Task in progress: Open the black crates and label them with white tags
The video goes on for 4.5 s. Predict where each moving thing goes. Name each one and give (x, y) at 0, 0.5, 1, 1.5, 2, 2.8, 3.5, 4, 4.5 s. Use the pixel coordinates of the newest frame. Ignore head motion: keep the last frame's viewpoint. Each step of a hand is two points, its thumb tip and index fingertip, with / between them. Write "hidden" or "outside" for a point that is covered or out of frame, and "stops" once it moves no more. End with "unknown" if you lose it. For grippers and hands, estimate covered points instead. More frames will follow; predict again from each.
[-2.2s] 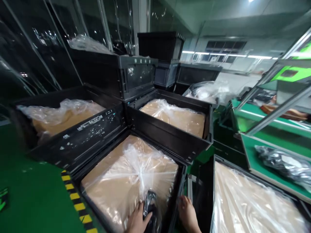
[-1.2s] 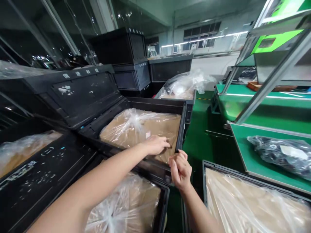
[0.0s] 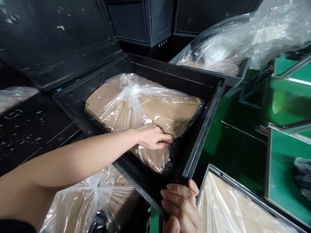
white tags: (148, 122) (139, 131) (143, 129) (151, 130) (150, 127) hidden hidden hidden (123, 115)
tied plastic bag with cardboard: (143, 110) (143, 111) (142, 111) (145, 111) (145, 111) (144, 111) (145, 111) (143, 110) (124, 96)
left hand: (166, 146)/(170, 142) (160, 158)/(171, 145) (170, 168)/(172, 145) (165, 157)/(168, 153) (165, 157)/(169, 150) (165, 160)/(170, 153) (163, 158)/(165, 149) (162, 159)/(166, 148) (151, 122)/(149, 114)

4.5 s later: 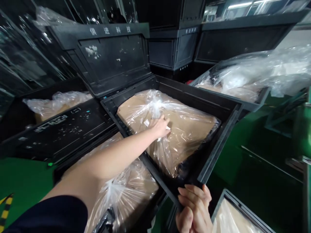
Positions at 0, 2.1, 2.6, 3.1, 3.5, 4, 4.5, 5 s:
white tags: (147, 123) outside outside outside (5, 156) (55, 115) (59, 116) (40, 99)
brown cardboard sheet: (61, 107) (61, 107) (61, 107) (61, 107) (61, 107) (61, 107) (58, 111) (37, 105)
clear plastic liner: (57, 104) (57, 104) (57, 104) (57, 104) (57, 104) (57, 104) (58, 103) (48, 100)
left hand: (170, 132)/(168, 125) outside unknown

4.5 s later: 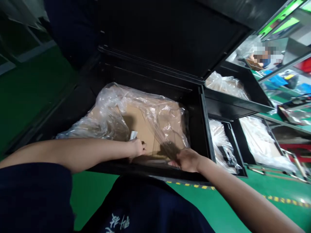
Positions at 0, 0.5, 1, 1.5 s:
white tags: (133, 135) (130, 121) (116, 94) (118, 91)
brown cardboard sheet: (141, 127) (150, 129) (142, 115) (140, 112)
clear plastic liner: (138, 116) (146, 116) (146, 126) (146, 135)
left hand: (129, 160)/(144, 152) (137, 145)/(150, 149) (134, 111)/(150, 113) (133, 108)/(136, 113)
right hand: (170, 164)/(178, 165) (197, 174)/(193, 172) unknown

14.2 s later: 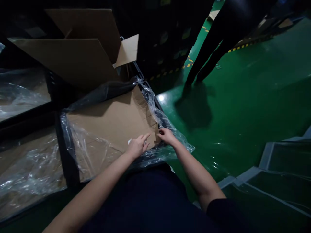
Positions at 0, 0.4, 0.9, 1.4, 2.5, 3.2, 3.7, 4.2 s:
white tags: hidden (128, 134) (108, 145) (101, 150) (98, 152) (130, 142) (117, 157) (75, 211)
creased cardboard sheet: hidden (111, 126) (105, 124) (101, 126) (98, 128) (126, 127) (132, 121) (132, 121)
clear plastic liner: (136, 133) (141, 130) (138, 131) (136, 130) (135, 130) (138, 125) stops

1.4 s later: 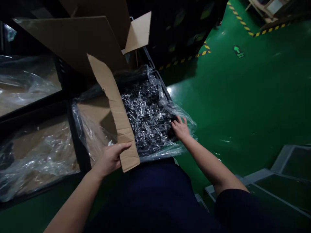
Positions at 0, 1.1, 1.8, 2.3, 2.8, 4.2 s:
white tags: (111, 143) (108, 145) (138, 136) (125, 149) (87, 195) hidden
creased cardboard sheet: (109, 118) (107, 119) (134, 120) (140, 114) stops
clear plastic liner: (38, 162) (38, 162) (38, 162) (38, 162) (38, 162) outside
left hand: (129, 154)/(130, 145) (127, 154)/(128, 145) (160, 146)/(162, 128) (144, 150)/(143, 143) (86, 192)/(94, 186) outside
right hand: (175, 126)/(172, 124) (175, 129)/(172, 126) (179, 122)/(182, 114) (172, 110)/(174, 109) (99, 139)/(111, 130) outside/(15, 224)

